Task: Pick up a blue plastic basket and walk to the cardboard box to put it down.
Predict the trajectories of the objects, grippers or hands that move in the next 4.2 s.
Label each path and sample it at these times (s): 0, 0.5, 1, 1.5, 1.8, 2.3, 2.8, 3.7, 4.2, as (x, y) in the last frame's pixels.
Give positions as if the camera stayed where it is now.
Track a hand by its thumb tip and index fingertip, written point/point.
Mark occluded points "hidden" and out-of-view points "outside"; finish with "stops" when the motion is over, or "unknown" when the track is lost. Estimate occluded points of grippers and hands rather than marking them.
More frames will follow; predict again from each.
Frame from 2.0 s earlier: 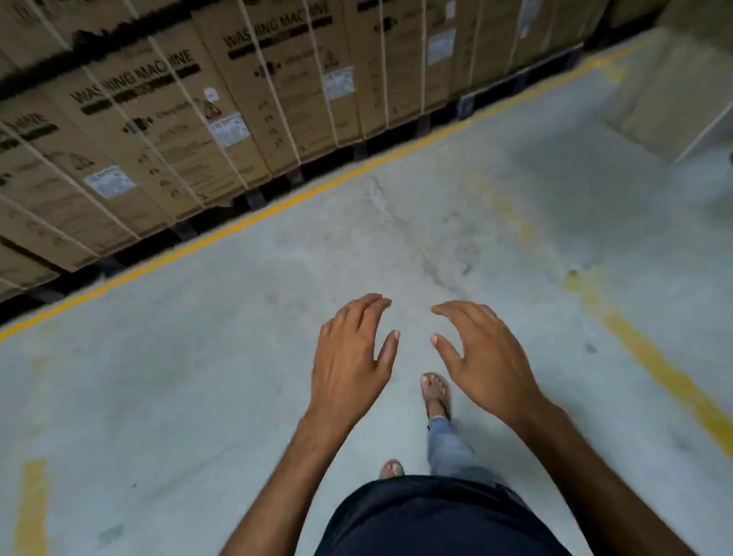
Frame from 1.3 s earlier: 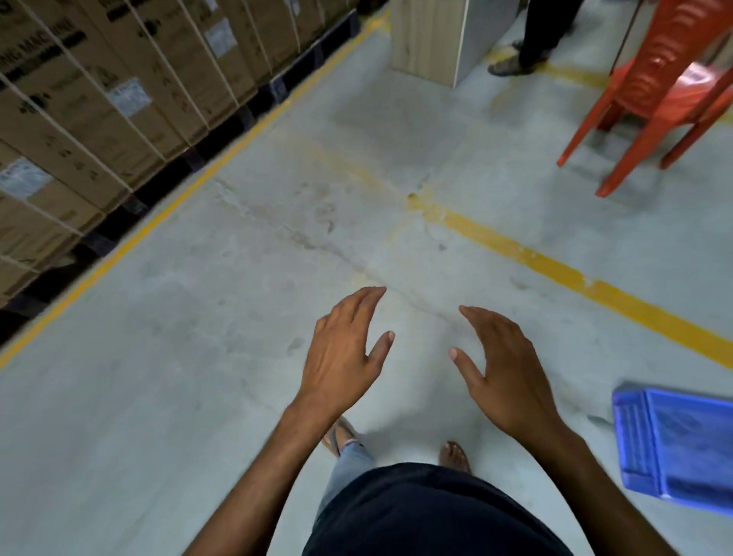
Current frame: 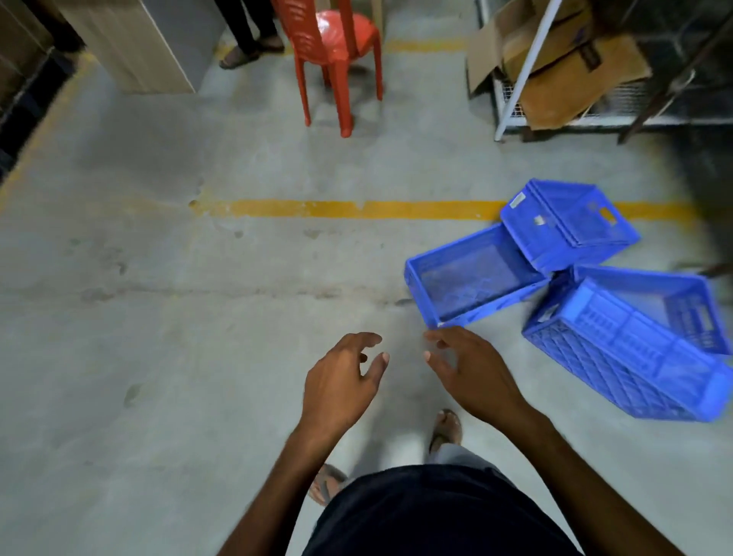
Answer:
blue plastic basket with solid bottom: (568, 225) (568, 225) (568, 225) (568, 225) (569, 223) (547, 222) (532, 194) (532, 172) (506, 152)
left hand: (387, 350)/(381, 336) (544, 265)/(537, 258) (664, 241)/(657, 236) (634, 226)/(622, 230) (572, 230)/(567, 231) (540, 204)/(537, 206) (581, 144)/(574, 153) (608, 90)/(589, 102) (641, 21)/(612, 41)
right hand: (426, 353)/(425, 335) (572, 285)/(568, 276) (687, 272)/(682, 267) (618, 247)/(616, 242) (567, 235)/(573, 230) (556, 216)/(554, 220) (584, 174)/(588, 169) (619, 166)/(610, 156) (628, 206)/(626, 206)

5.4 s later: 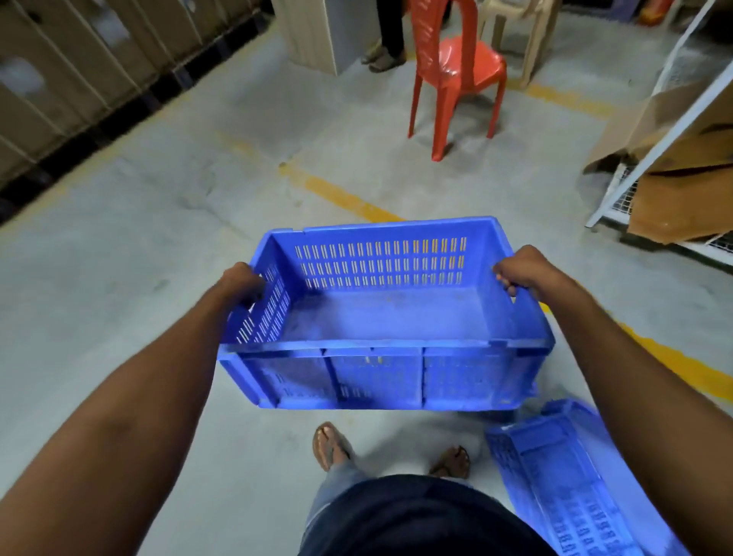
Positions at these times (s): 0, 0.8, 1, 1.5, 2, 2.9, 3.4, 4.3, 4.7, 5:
blue plastic basket with solid bottom: (386, 315) (175, 258) (155, 241) (71, 172) outside outside (30, 175) (78, 192) stops
left hand: (257, 291)/(255, 297) (47, 273)/(41, 276) (17, 265)/(10, 262) outside outside outside outside (24, 210)/(24, 214) stops
right hand: (497, 271)/(501, 278) (262, 193)/(261, 197) (220, 158)/(215, 161) (121, 102)/(135, 106) (22, 76)/(39, 78) outside/(13, 85) (44, 131)/(54, 137) (87, 158)/(95, 156) stops

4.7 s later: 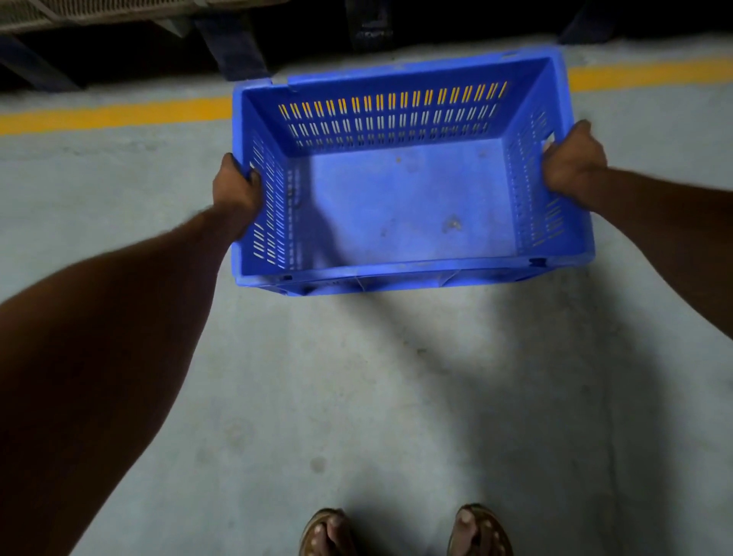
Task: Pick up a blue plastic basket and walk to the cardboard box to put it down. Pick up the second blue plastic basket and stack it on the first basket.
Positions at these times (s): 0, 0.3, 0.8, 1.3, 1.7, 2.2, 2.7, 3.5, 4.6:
blue plastic basket with solid bottom: (410, 174) (408, 174) (394, 183) (394, 183) (394, 183) (394, 183) (394, 183) (394, 183) hidden
left hand: (252, 171)/(242, 174) (253, 171)/(243, 175) (277, 227)/(239, 184) unknown
right hand: (553, 141)/(574, 138) (550, 145)/(574, 140) (606, 210)/(643, 176) unknown

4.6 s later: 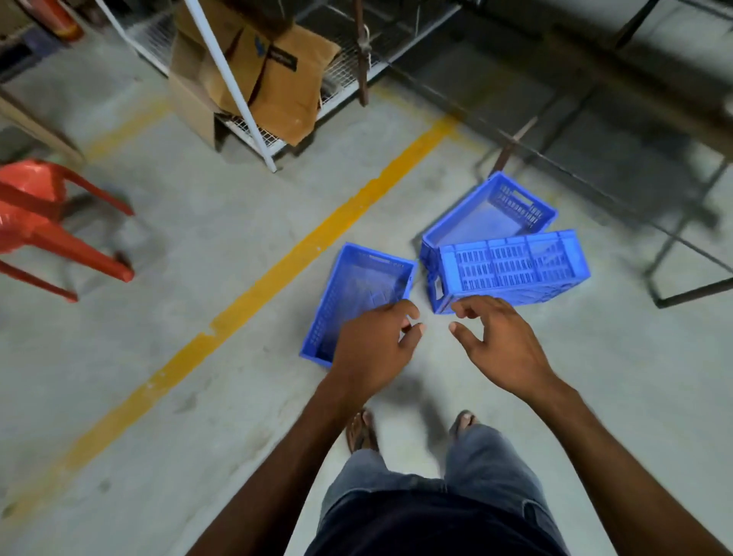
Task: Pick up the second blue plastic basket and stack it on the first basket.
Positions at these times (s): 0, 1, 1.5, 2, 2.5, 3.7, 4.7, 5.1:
blue plastic basket with lattice bottom: (507, 271) (507, 271) (517, 288) (526, 299) (536, 300) (532, 270) (450, 227) (449, 250)
left hand: (425, 318)/(418, 311) (502, 260)/(495, 258) (482, 275)/(474, 270) (461, 276)/(456, 277) (460, 282)/(457, 286) (490, 166)/(496, 182) (497, 162)/(493, 156) (483, 166)/(489, 154)
right hand: (460, 322)/(461, 311) (516, 254)/(512, 242) (491, 265)/(496, 247) (486, 286)/(487, 277) (477, 286)/(490, 279) (568, 214)/(583, 228) (584, 249)/(583, 255) (583, 237)/(577, 246)

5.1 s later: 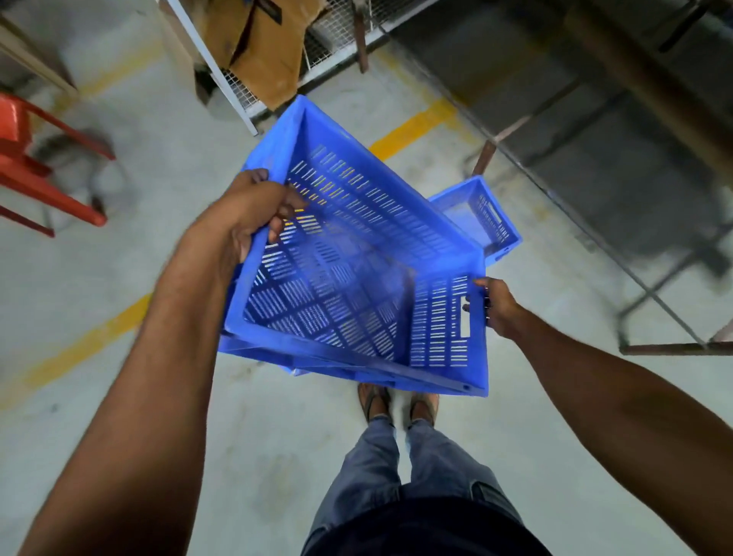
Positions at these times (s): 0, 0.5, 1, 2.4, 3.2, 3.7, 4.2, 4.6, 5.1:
blue plastic basket with lattice bottom: (355, 264) (331, 298) (316, 352) outside outside outside outside outside outside
left hand: (295, 203)/(287, 194) (214, 261)/(201, 262) (182, 392)/(178, 406) outside outside outside outside outside outside
right hand: (473, 284)/(467, 292) (454, 279)/(460, 287) (407, 263)/(418, 270) outside outside outside outside outside outside

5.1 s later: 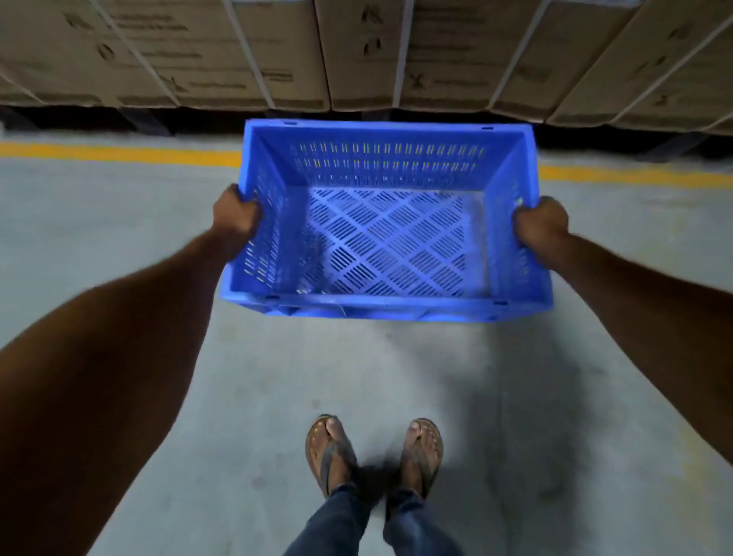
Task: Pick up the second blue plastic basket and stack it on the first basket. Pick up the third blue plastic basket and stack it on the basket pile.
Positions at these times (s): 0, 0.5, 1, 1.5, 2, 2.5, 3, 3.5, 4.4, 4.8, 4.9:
blue plastic basket with lattice bottom: (388, 220) (394, 173) (391, 174) (390, 186) (394, 193) stops
left hand: (255, 205)/(250, 203) (279, 171)/(280, 162) (328, 195)/(317, 184) (324, 252)/(328, 239) (324, 273)/(329, 262) (325, 303)/(322, 284) outside unknown
right hand: (515, 201)/(523, 212) (502, 164)/(514, 167) (440, 213)/(444, 201) (422, 257)/(426, 249) (427, 274)/(428, 267) (489, 313)/(475, 292) outside unknown

